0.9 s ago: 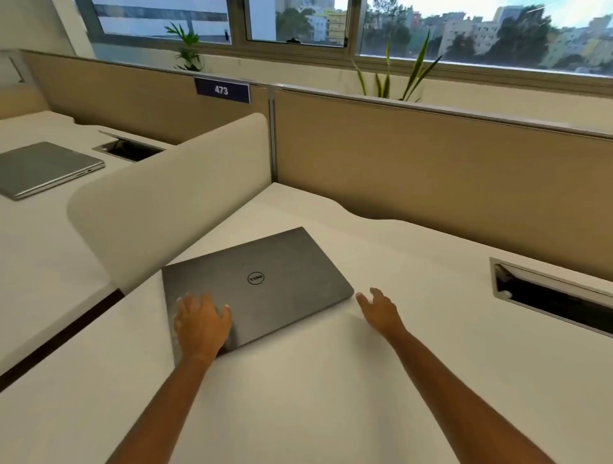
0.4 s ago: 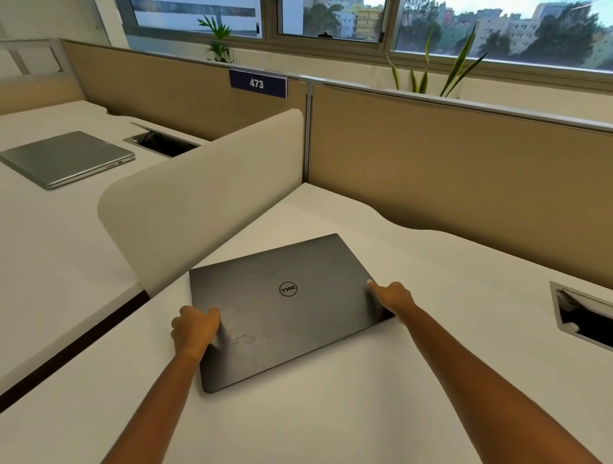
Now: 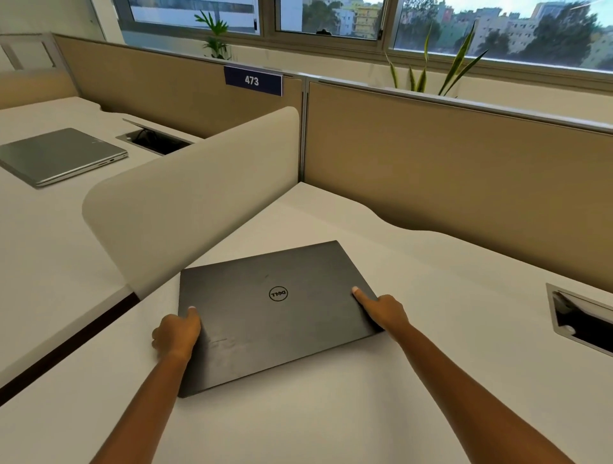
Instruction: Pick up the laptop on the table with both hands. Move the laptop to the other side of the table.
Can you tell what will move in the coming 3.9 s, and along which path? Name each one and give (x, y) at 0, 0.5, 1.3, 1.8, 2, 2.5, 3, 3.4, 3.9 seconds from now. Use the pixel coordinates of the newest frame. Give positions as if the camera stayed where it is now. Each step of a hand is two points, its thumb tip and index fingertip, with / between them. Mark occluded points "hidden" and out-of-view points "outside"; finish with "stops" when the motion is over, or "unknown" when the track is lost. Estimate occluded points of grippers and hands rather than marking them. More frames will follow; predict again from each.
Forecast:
dark gray Dell laptop: (279, 305) (299, 312) (441, 322) outside outside outside outside outside outside
left hand: (192, 307)/(186, 330) (207, 316)/(209, 337) (320, 300)/(325, 327) (455, 329)/(451, 349) (508, 348)/(514, 380) (576, 401)/(572, 427) (566, 410)/(563, 438) (554, 413)/(576, 454) (554, 421)/(516, 404)
right hand: (354, 287)/(368, 314) (382, 293)/(400, 322) (555, 315)/(594, 365) outside outside outside outside outside outside

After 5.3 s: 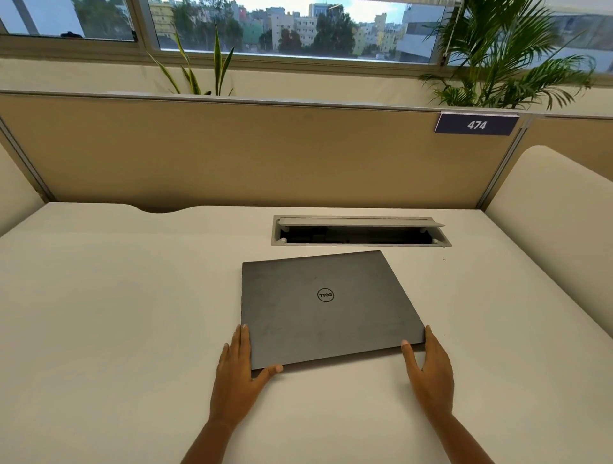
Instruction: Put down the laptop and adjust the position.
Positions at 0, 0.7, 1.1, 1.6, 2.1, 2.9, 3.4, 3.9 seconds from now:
left hand: (279, 363)/(241, 322) (275, 353)/(240, 313) (272, 347)/(241, 306) (261, 349)/(230, 316) (245, 350)/(230, 327) (254, 348)/(234, 321) (304, 342)/(282, 305) (308, 348)/(286, 307)
right hand: (406, 344)/(428, 327) (402, 341)/(423, 324) (404, 340)/(421, 325) (420, 351)/(428, 336) (417, 352)/(422, 340) (416, 349)/(426, 331) (344, 334)/(354, 309) (335, 336)/(348, 313)

